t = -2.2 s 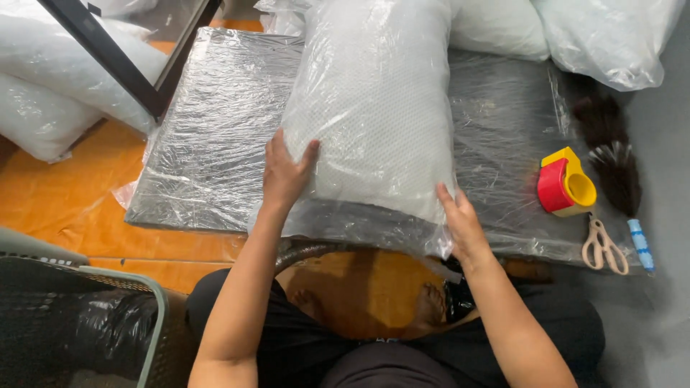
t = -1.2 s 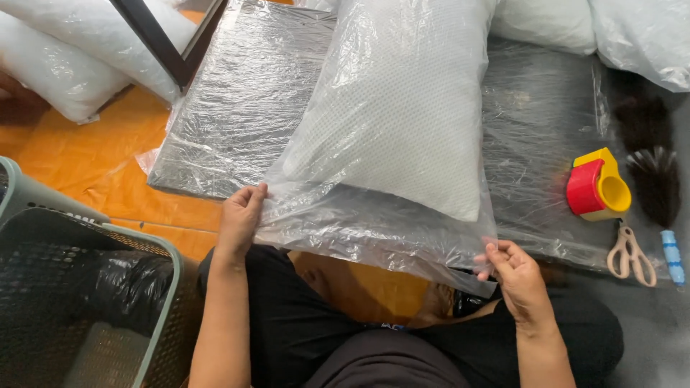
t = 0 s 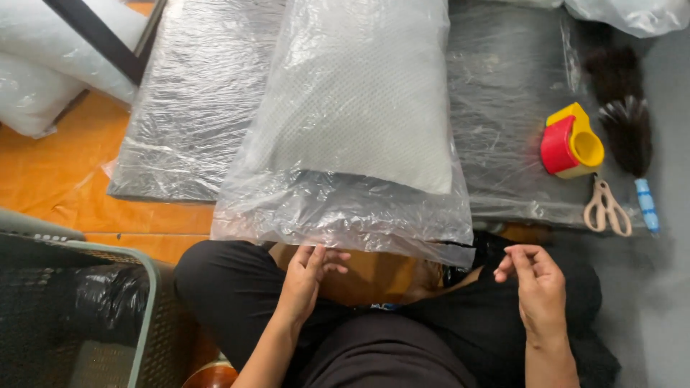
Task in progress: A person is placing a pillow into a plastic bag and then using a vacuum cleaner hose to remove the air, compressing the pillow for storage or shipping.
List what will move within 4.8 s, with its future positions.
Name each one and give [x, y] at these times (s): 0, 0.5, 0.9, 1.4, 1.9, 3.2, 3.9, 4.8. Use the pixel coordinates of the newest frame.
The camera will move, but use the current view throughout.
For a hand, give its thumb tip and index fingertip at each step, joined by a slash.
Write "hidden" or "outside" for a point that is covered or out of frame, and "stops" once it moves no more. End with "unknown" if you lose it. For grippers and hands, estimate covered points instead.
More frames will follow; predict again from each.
grey vacuum hose with nozzle: [265, 246] [265, 246] [265, 246] [265, 246] [272, 244] [466, 229] [458, 224] [457, 253]
left hand: [320, 247]/[331, 243] [372, 268]/[381, 264] [409, 281]/[410, 270] [434, 264]/[438, 257] [430, 255]/[437, 256] [442, 236]/[437, 238] [437, 228]/[433, 237] [438, 232]/[430, 240]
right hand: [516, 253]/[507, 252] [631, 267]/[628, 264] [494, 252]/[502, 241] [473, 246]/[473, 234] [458, 271]/[455, 258] [444, 234]/[476, 230] [447, 229]/[473, 223] [463, 262]/[468, 247]

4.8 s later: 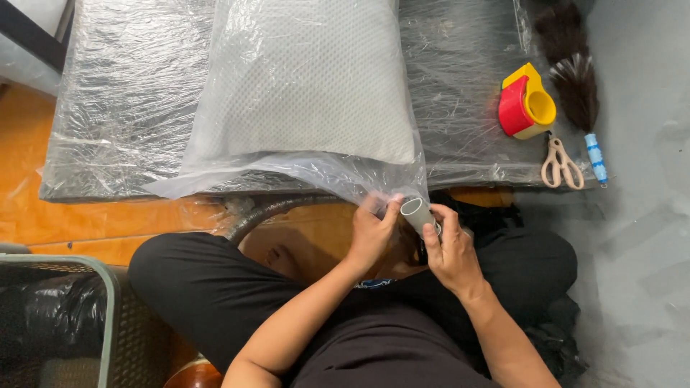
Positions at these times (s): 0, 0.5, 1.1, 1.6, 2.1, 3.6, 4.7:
grey vacuum hose with nozzle: [419, 217] [417, 212] [419, 213] [421, 215] [425, 217] [424, 237] [409, 220]
left hand: [401, 202]/[394, 210] [399, 208]/[397, 214] [414, 214]/[405, 205] [413, 211]/[404, 211] [403, 199]/[402, 213] [422, 218]/[426, 207] [390, 194]/[412, 221]
right hand: [428, 227]/[431, 213] [422, 223]/[422, 197] [418, 220]/[426, 194] [418, 216]/[420, 193] [418, 209]/[425, 203] [408, 192]/[416, 173] [409, 158]/[382, 198]

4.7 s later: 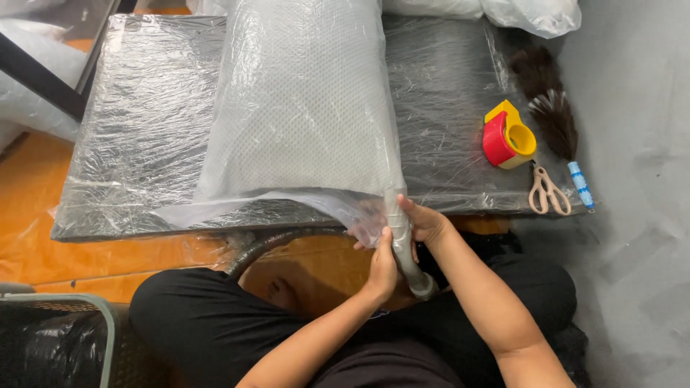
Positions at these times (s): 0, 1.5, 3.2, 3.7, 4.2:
white pillow in clear plastic bag: [304, 108] [313, 114] [322, 127] [315, 107] [314, 116]
left hand: [387, 219]/[409, 245] [385, 248]/[376, 234] outside unknown
right hand: [404, 185]/[379, 223] [379, 220]/[378, 223] [386, 194]/[388, 197] [378, 208]/[392, 216] [379, 217]/[387, 223]

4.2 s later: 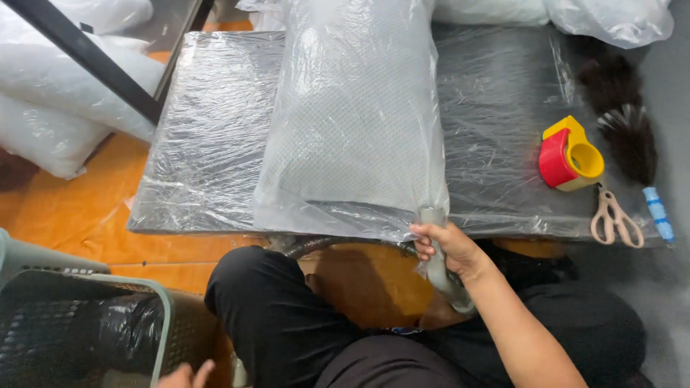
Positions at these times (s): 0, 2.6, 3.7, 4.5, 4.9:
grey vacuum hose with nozzle: [436, 257] [431, 238] stops
left hand: [215, 336]/[197, 361] [364, 53]/[345, 31] [362, 60]/[340, 37] stops
right hand: [416, 227]/[425, 234] [411, 229]/[410, 229] stops

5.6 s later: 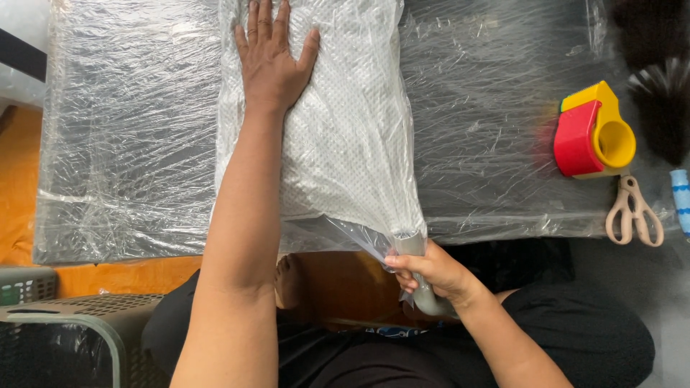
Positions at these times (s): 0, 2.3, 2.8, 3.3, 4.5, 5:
white pillow in clear plastic bag: [318, 119] [330, 122] [331, 119] [332, 108] [344, 98] [322, 93]

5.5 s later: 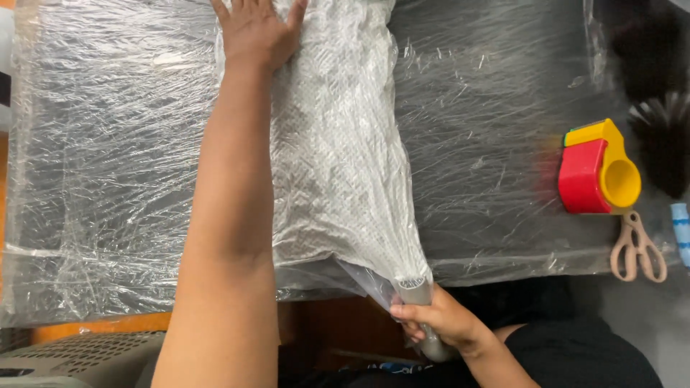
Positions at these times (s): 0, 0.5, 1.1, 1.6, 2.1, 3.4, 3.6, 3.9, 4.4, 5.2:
white pillow in clear plastic bag: [318, 135] [329, 186] [330, 185] [327, 182] [327, 177] [327, 178] [326, 178] [326, 177] [327, 178] [328, 171]
grey vacuum hose with nozzle: [420, 313] [423, 323] [425, 331] stops
left hand: [305, 6]/outside [385, 133]/[350, 80] stops

